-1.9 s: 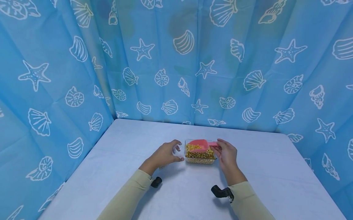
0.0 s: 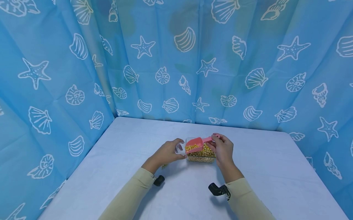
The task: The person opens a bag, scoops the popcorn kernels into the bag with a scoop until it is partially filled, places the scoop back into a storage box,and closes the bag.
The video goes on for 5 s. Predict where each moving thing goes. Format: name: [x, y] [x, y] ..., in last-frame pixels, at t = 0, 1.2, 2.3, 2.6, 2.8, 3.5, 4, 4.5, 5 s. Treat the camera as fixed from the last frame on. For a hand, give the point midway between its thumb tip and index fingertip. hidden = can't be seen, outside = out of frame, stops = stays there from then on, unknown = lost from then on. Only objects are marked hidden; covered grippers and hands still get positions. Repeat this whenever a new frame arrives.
pink plastic scoop: [196, 144] [196, 144] [205, 138] [206, 138] [206, 139] [205, 141] stops
right hand: [214, 133] [212, 131] [222, 126] [221, 126] [221, 126] [222, 129] [217, 127] [216, 130] [220, 131]

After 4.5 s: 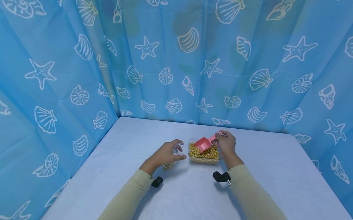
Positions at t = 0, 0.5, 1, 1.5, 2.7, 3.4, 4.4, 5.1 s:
pink plastic scoop: [205, 144] [207, 143] [208, 142] [202, 139] [197, 138] [195, 139] [196, 137] [213, 141]
right hand: [219, 131] [224, 132] [224, 131] [218, 126] [211, 122] [210, 121] [212, 118] [229, 126]

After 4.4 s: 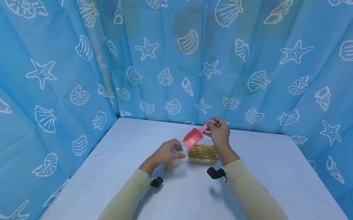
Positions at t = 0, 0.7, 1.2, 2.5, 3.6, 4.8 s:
pink plastic scoop: [195, 137] [212, 142] [215, 145] [203, 147] [205, 145] [196, 142]
left hand: [187, 149] [183, 144] [180, 145] [183, 148] [185, 149] [188, 152]
right hand: [211, 119] [228, 126] [230, 130] [217, 135] [223, 135] [212, 129]

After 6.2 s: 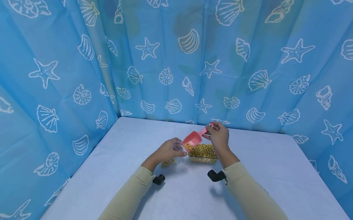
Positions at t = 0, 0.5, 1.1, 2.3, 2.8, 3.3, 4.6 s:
pink plastic scoop: [195, 139] [193, 139] [192, 138] [215, 140] [213, 140] [211, 143] [206, 143]
right hand: [210, 123] [209, 122] [207, 120] [230, 125] [228, 127] [228, 131] [222, 134]

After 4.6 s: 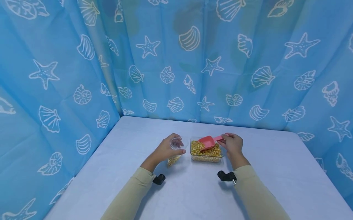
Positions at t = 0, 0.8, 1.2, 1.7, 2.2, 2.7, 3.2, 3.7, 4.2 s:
pink plastic scoop: [208, 142] [211, 139] [208, 137] [203, 137] [201, 139] [200, 139] [199, 139] [199, 137] [198, 135]
right hand: [225, 132] [229, 130] [225, 127] [220, 126] [218, 126] [217, 125] [217, 124] [216, 122] [216, 121]

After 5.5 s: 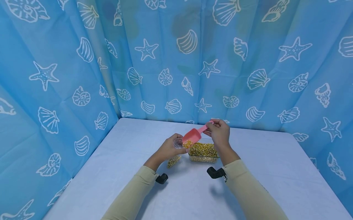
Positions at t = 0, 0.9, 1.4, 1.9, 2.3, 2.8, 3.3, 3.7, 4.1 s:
pink plastic scoop: [194, 136] [193, 135] [194, 133] [206, 131] [217, 136] [221, 139] [215, 144] [212, 146] [207, 147]
right hand: [210, 121] [208, 119] [212, 117] [225, 117] [235, 123] [235, 124] [230, 128] [227, 132] [224, 135]

